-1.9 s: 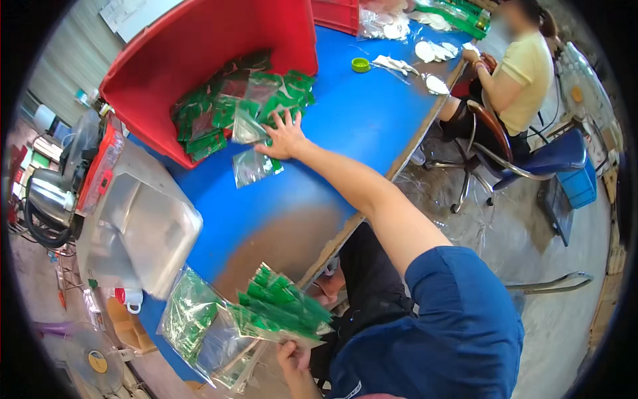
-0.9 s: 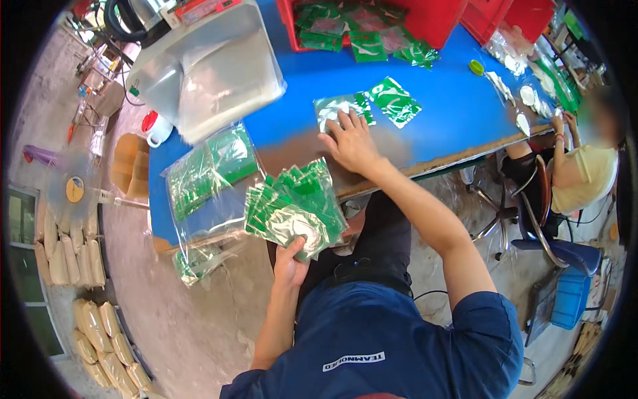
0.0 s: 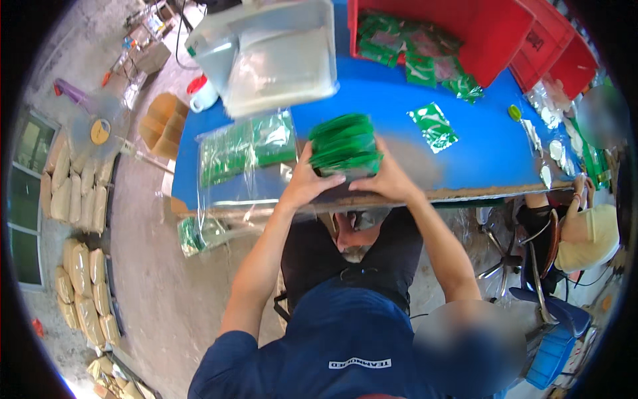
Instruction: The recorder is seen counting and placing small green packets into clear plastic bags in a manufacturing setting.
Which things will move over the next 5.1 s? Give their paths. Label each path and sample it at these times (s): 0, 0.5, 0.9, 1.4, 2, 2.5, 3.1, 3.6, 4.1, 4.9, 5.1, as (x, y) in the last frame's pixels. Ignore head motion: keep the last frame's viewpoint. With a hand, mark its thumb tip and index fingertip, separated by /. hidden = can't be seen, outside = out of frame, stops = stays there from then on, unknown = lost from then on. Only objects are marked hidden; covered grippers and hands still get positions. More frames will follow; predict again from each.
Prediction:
stack of green packets: (344, 147) (344, 154) (341, 153) (328, 157) (357, 187) (373, 197) (375, 200) (361, 180) (355, 182) (370, 183) (370, 183)
left hand: (344, 177)/(328, 140) (353, 176)/(323, 126) (348, 185)/(326, 127) (332, 192)/(323, 156) (357, 218)/(331, 132) (354, 206)/(367, 165) (355, 209)/(365, 202) (320, 170)/(326, 145) unknown
right hand: (352, 185)/(367, 129) (349, 185)/(365, 137) (347, 182)/(364, 134) (350, 190)/(364, 161) (396, 186)/(352, 197) (401, 187)/(359, 193) (399, 191)/(360, 192) (370, 196)/(374, 169) (355, 203)/(386, 161) (373, 213)/(399, 164) (374, 211)/(401, 162)

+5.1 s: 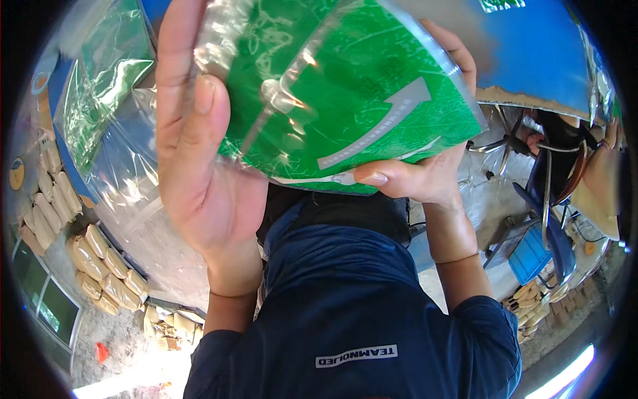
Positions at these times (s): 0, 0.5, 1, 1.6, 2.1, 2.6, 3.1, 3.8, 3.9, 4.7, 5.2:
stack of green packets: (339, 95) (423, 18) outside (265, 107) (193, 14) (179, 18) (186, 5) (128, 42) stops
clear plastic bag of green packets: (110, 115) (110, 115) (133, 88) (124, 89) (139, 84) (213, 38) (220, 43) (239, 46) (234, 49) (141, 87) (139, 102)
single green packet: (501, 4) (501, 4) (501, 4) (501, 4) (501, 4) (501, 4) (501, 4) (501, 4) (501, 4) (422, 70) outside
left hand: (183, 93)/(172, 20) (150, 186)/(100, 177) (141, 167)/(127, 162) (142, 119)/(129, 114) (205, 68)/(198, 57) (87, 74)/(94, 56) (97, 86)/(117, 43) (153, 66)/(146, 29) (151, 67)/(143, 30) (153, 113)/(136, 60) (307, 32)/(288, 24)
right hand: (356, 171)/(420, 24) (411, 78)/(508, 15) (378, 15)/outside (278, 127)/(272, 54) (200, 22)/outside (160, 52)/outside (153, 28)/outside (209, 107)/(253, 24) (203, 112)/(244, 27) (381, 104)/(390, 49) unknown

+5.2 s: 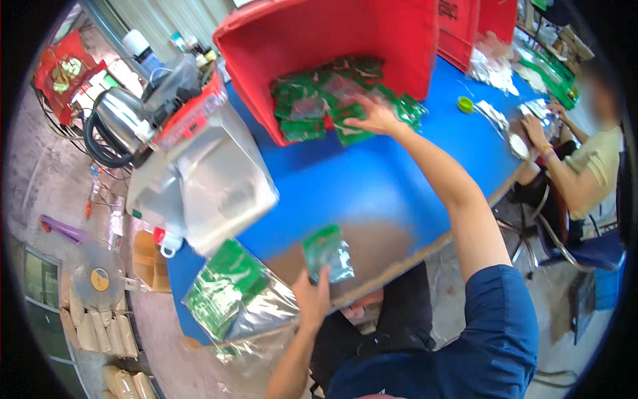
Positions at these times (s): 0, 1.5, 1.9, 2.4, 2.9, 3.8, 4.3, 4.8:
fanned bunch of green packets: hidden (322, 302) (323, 292) (326, 300) (324, 298) (307, 277) (324, 294) (296, 285)
small pile of green packets: hidden hidden hidden hidden hidden (311, 112) (321, 122) (339, 182)
left hand: (320, 268)/(312, 265) (337, 314)/(336, 303) (336, 311)/(332, 299) (337, 317)/(335, 305) (334, 319)/(332, 303) (323, 293)/(317, 288) (337, 303)/(330, 300) (315, 304)/(300, 294)
right hand: (338, 127)/(346, 100) (352, 271)/(353, 254) (333, 263)/(330, 246) (366, 247)/(374, 216) (351, 252)/(358, 244) (318, 148)/(324, 119) (293, 138)/(299, 110) (323, 204)/(337, 172)

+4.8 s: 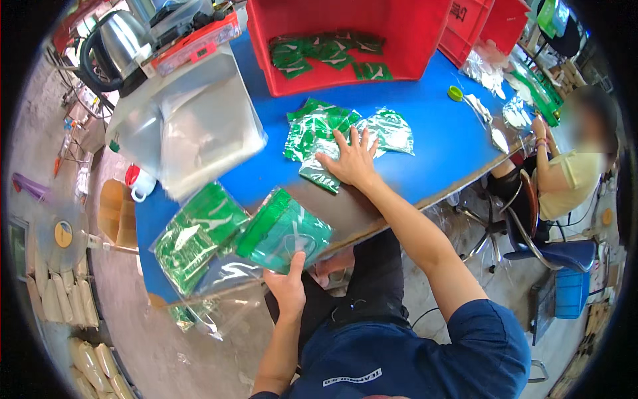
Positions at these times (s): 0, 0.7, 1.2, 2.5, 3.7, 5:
fanned bunch of green packets: (284, 232) (323, 260) (314, 257) (310, 270) (317, 269) (282, 275)
small pile of green packets: (339, 138) (339, 163) (339, 163) (349, 160) (326, 160) (313, 155)
left hand: (302, 255)/(285, 243) (331, 282)/(328, 265) (331, 275)/(325, 261) (316, 293)/(310, 270) (316, 284)/(316, 266) (295, 302)/(290, 276)
right hand: (318, 157)/(336, 130) (327, 176)/(335, 160) (340, 259)/(351, 231) (350, 202)/(360, 177) (372, 234)/(356, 220) (330, 183)/(332, 173)

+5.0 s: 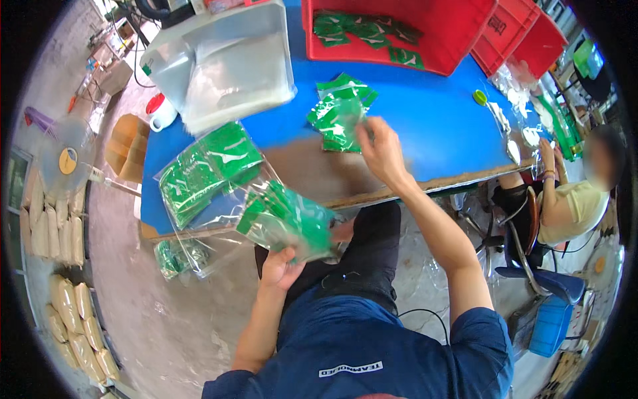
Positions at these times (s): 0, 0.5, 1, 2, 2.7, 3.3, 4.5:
fanned bunch of green packets: (285, 221) (289, 216) (303, 203) (294, 217) (298, 218) (329, 242) (292, 181)
small pile of green packets: (341, 110) (347, 106) (344, 110) (343, 145) (356, 142) (362, 201) hidden
left hand: (292, 251)/(292, 226) (289, 244)/(292, 220) (298, 229)/(298, 208) (297, 245)/(297, 226) (305, 240)/(303, 219) (317, 264)/(316, 223) (305, 216)/(297, 201)
right hand: (351, 141)/(355, 133) (346, 133)/(351, 121) (340, 123)/(356, 112) (331, 153)/(338, 123) (339, 200)/(332, 184) (377, 207)/(365, 193) (326, 111)/(326, 115)

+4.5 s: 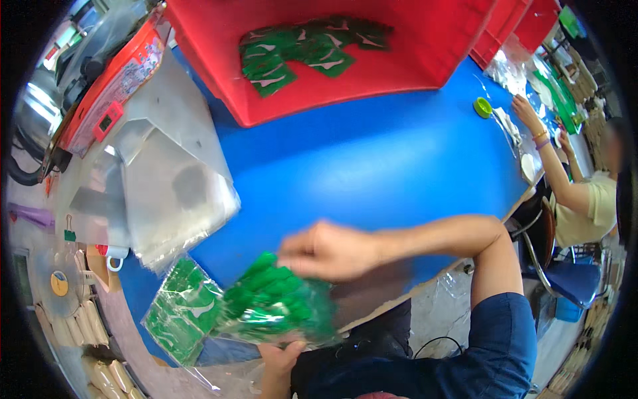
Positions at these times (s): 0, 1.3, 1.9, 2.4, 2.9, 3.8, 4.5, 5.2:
fanned bunch of green packets: (274, 304) (292, 318) (284, 314) (278, 291) (258, 281) (258, 286) (242, 313) (166, 317)
large pile of green packets: (307, 50) (324, 55) (288, 62) (306, 95) (333, 189) (348, 208) (338, 192) (339, 247)
left hand: (300, 343)/(286, 325) (316, 309)/(306, 300) (307, 318)/(298, 311) (308, 317)/(284, 310) (294, 305)/(272, 295) (291, 307)/(270, 296) (276, 337)/(252, 324) (176, 330)/(171, 319)
right hand: (283, 254)/(287, 243) (360, 22)/(381, 17) (272, 33)/(306, 20) (298, 83)/(317, 52) (325, 167)/(316, 107) (317, 157)/(322, 127) (282, 174)/(323, 136) (322, 204)/(324, 179)

